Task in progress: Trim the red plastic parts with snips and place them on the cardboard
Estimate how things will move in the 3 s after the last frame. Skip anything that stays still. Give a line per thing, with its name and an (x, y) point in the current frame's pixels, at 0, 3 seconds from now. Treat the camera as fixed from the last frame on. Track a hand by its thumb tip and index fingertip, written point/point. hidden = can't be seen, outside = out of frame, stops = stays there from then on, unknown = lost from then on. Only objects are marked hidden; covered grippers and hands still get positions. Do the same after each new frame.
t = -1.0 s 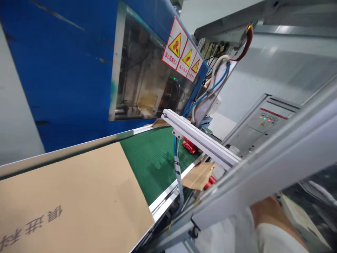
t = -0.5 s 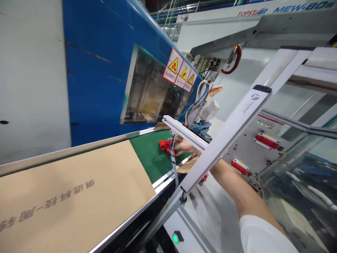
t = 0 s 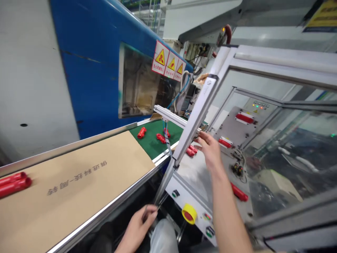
red plastic tube part: (142, 133) outside
left hand: (162, 207)/(161, 205) outside/(131, 249)
right hand: (198, 139)/(197, 137) outside/(174, 246)

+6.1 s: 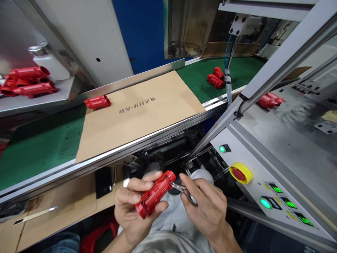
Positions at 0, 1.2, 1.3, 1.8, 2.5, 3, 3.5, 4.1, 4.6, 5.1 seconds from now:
red plastic tube part: (156, 194) (163, 201) (164, 202) (165, 205) (166, 199) (172, 203) (172, 211) (174, 209) (176, 210) (171, 204)
small metal snips: (182, 190) (192, 196) (193, 197) (195, 199) (220, 185) (198, 188) (190, 199) (190, 204) (189, 203) (230, 181)
left hand: (165, 204)/(140, 203) (172, 212)/(149, 209) (173, 213)/(150, 210) (173, 218)/(153, 212) (170, 208)/(157, 192) (172, 206)/(182, 182) (171, 209)/(182, 187) (170, 210)/(185, 185) (170, 212)/(187, 188) (171, 206)/(186, 185)
right hand: (187, 187)/(182, 176) (198, 193)/(195, 178) (200, 194)/(195, 179) (202, 197)/(197, 182) (207, 190)/(200, 182) (189, 199)/(182, 198) (173, 211)/(175, 206) (196, 202)/(186, 185) (196, 199)/(187, 184) (210, 184)/(205, 180)

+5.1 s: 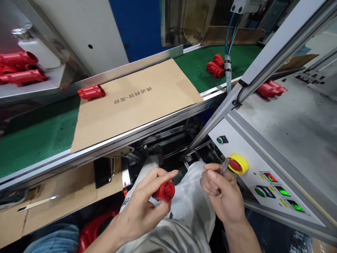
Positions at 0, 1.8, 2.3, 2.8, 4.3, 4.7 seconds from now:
red plastic tube part: (165, 190) (89, 98) stops
red plastic tube part: (215, 69) (215, 69) (216, 64) (187, 154) (174, 176) (173, 174)
small metal snips: (224, 169) hidden hidden hidden (211, 177) (210, 182)
left hand: (165, 193)/(180, 173) (200, 72)/(208, 68) (216, 70)/(217, 67) (185, 147)/(197, 133) (179, 181)/(168, 179) (180, 177)/(167, 177)

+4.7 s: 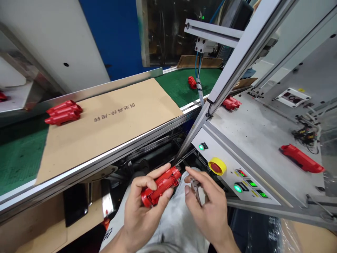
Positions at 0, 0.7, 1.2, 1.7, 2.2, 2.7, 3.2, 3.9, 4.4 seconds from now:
small metal snips: (194, 187) (186, 186) (184, 183) (182, 180) (190, 179) (185, 178) (185, 179) (200, 169) (193, 182)
left hand: (168, 188)/(155, 189) (170, 192)/(161, 195) (170, 190)/(160, 194) (170, 185)/(157, 188) (167, 181)/(154, 184) (169, 186)/(158, 188) (170, 187)/(159, 187) (168, 186)/(156, 184) (176, 192)/(170, 175)
right hand: (188, 186)/(185, 170) (188, 185)/(187, 169) (186, 182)/(185, 166) (183, 179)/(181, 164) (188, 178)/(185, 163) (189, 179)/(185, 162) (189, 178)/(184, 162) (191, 171)/(185, 166) (181, 184)/(178, 176)

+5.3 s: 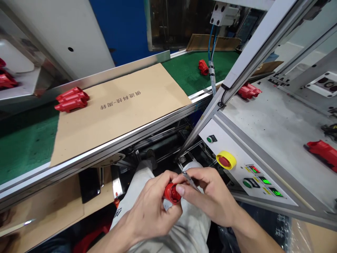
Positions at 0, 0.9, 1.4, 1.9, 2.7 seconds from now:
small metal snips: (190, 181) (191, 179) (183, 184) (183, 183) (187, 181)
left hand: (173, 200)/(178, 194) (170, 193)/(173, 191) (173, 195)/(175, 193) (172, 196)/(175, 194) (176, 189)/(175, 189)
right hand: (176, 188)/(173, 189) (189, 177)/(179, 166) (189, 179)/(179, 165) (190, 178)/(176, 163) (194, 180)/(185, 165)

